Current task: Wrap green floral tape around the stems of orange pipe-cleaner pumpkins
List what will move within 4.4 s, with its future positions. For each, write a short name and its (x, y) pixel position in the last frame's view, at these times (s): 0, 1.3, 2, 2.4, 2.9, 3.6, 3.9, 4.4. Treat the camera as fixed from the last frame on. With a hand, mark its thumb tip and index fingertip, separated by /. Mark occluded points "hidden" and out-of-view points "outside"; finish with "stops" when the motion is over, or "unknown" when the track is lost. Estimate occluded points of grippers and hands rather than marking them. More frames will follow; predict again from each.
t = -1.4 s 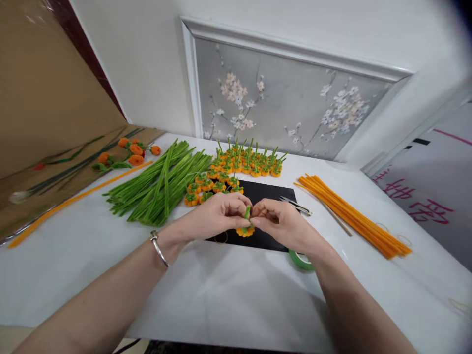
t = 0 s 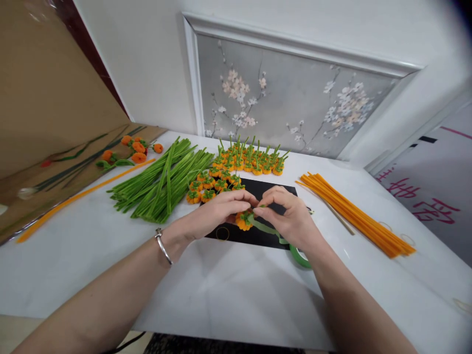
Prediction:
orange pipe-cleaner pumpkin with green stem: (245, 221) (245, 215) (245, 224) (253, 208) (253, 209) (252, 215) stops
left hand: (251, 208)/(260, 208) (253, 209)/(251, 218) (251, 213)/(257, 200) (258, 203)/(254, 201) (263, 215)/(257, 194) (255, 199)/(256, 207) (263, 208)/(253, 211) (259, 212)/(249, 216)
right hand: (256, 209)/(260, 212) (257, 210)/(260, 203) (254, 217)/(250, 220) (265, 203)/(262, 211) (263, 208)/(267, 218) (261, 207)/(265, 207) (261, 209)/(261, 202) (262, 210)/(257, 200)

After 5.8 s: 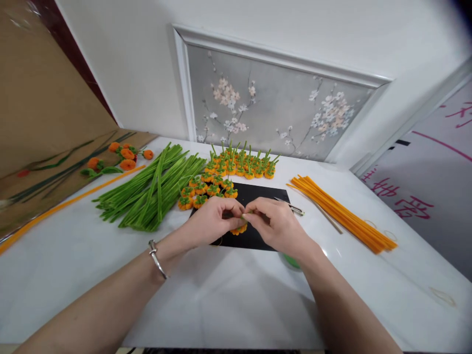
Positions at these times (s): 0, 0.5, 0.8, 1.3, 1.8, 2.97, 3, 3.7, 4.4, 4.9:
orange pipe-cleaner pumpkin with green stem: (239, 227) (240, 233) (240, 233) (240, 230) (241, 230) (238, 238) (238, 238) (243, 228) stops
left hand: (251, 221)/(242, 227) (252, 223)/(246, 230) (246, 224)/(244, 231) (250, 223)/(239, 231) (249, 221)/(232, 227) (249, 228)/(234, 237) (248, 227)/(234, 236) (251, 226)/(248, 223) (251, 225)/(243, 230) (251, 224)/(243, 230)
right hand: (249, 213)/(246, 217) (248, 214)/(249, 221) (242, 215)/(247, 223) (244, 222)/(250, 221) (248, 218)/(246, 212) (242, 227)/(244, 224) (242, 226)/(246, 225) (245, 214)/(248, 218) (251, 220)/(244, 209) (253, 220)/(245, 213)

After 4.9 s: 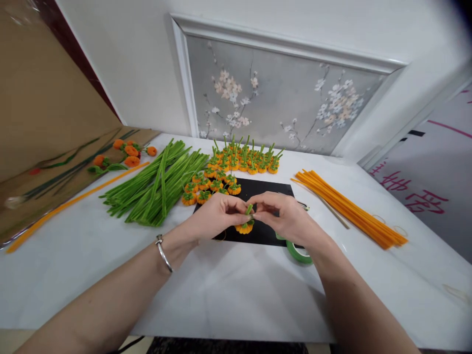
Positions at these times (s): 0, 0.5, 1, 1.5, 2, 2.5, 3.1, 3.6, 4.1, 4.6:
orange pipe-cleaner pumpkin with green stem: (245, 225) (249, 224) (250, 218) (255, 217) (255, 216) (252, 208) (253, 205) (244, 209) (244, 218) (245, 224)
left hand: (254, 219)/(246, 225) (254, 217)/(256, 221) (256, 225)/(260, 218) (258, 219)/(255, 220) (257, 206)/(254, 206) (253, 205)/(250, 204) (249, 200)/(250, 200) (248, 197)/(248, 205) (254, 204)/(247, 214) (255, 212)/(241, 219)
right hand: (256, 215)/(247, 207) (253, 209)/(254, 213) (257, 207)/(256, 211) (261, 203)/(260, 207) (258, 203)/(256, 204) (261, 201)/(254, 207) (262, 198)/(260, 197) (257, 208)/(256, 195) (259, 203)/(261, 209) (262, 202)/(258, 199)

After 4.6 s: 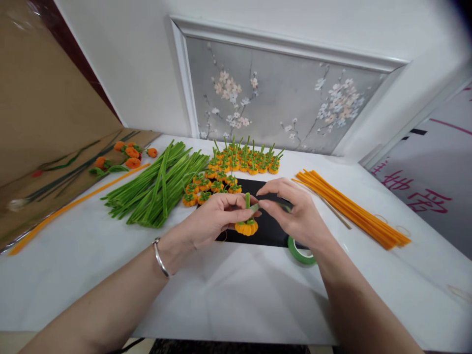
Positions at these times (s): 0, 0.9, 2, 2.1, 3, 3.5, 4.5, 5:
orange pipe-cleaner pumpkin with green stem: (246, 225) (248, 229) (245, 231) (245, 232) (237, 230) (238, 232) (240, 223) (242, 231)
left hand: (256, 213)/(242, 220) (257, 222)/(248, 227) (257, 226)/(248, 230) (257, 225)/(247, 231) (248, 220)/(244, 231) (246, 221)/(234, 231) (255, 219)/(247, 225) (253, 223)/(243, 231)
right hand: (263, 203)/(259, 200) (255, 214)/(259, 210) (256, 213)/(247, 208) (255, 212)/(250, 216) (250, 209)/(250, 218) (246, 220)/(245, 210) (253, 211)/(251, 212) (253, 212)/(245, 213)

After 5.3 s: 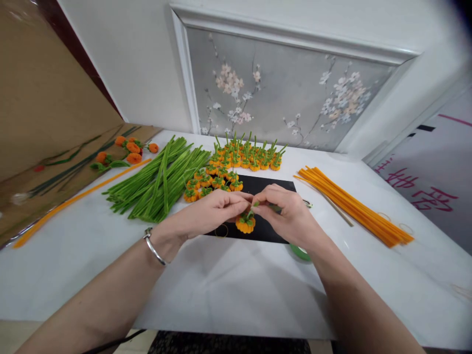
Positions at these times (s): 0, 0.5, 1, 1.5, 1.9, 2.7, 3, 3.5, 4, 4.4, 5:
orange pipe-cleaner pumpkin with green stem: (246, 223) (242, 229) (242, 227) (241, 221) (240, 222) (240, 228) (240, 225) (237, 207) (244, 222) (244, 222) (238, 227)
left hand: (253, 209)/(243, 226) (256, 219)/(254, 206) (257, 219)/(252, 210) (256, 210)/(250, 217) (254, 210)/(248, 219) (258, 213)/(250, 223) (256, 210)/(250, 222) (255, 209)/(254, 206) (258, 213)/(255, 207) (257, 202)/(259, 208) (253, 222)/(256, 218)
right hand: (256, 207)/(253, 213) (255, 209)/(248, 204) (254, 207)/(253, 214) (259, 201)/(252, 208) (259, 201)/(253, 206) (252, 212)/(249, 204) (253, 208)/(255, 210) (257, 202)/(259, 207) (259, 204)/(249, 208) (259, 204)/(253, 214) (252, 208)/(249, 218)

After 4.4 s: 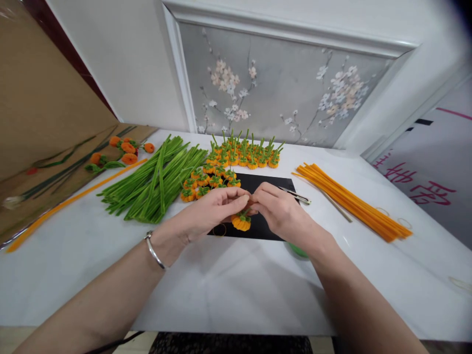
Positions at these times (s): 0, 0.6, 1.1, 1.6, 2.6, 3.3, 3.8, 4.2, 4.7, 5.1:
orange pipe-cleaner pumpkin with green stem: (241, 221) (235, 227) (233, 224) (233, 224) (233, 222) (235, 219) (233, 224) (233, 221) (231, 226) (233, 228)
left hand: (254, 201)/(256, 207) (251, 221)/(253, 216) (251, 215)/(247, 209) (251, 213)/(250, 211) (250, 212)/(248, 214) (252, 202)/(252, 206) (249, 211)/(249, 208) (252, 205)/(252, 206) (249, 215)/(249, 205) (249, 206)/(253, 204)
right hand: (257, 202)/(251, 213) (249, 207)/(247, 217) (257, 198)/(248, 194) (254, 207)/(248, 200) (256, 202)/(247, 205) (257, 201)/(252, 209) (254, 202)/(249, 210) (257, 200)/(250, 208) (253, 204)/(249, 212) (254, 203)/(253, 215)

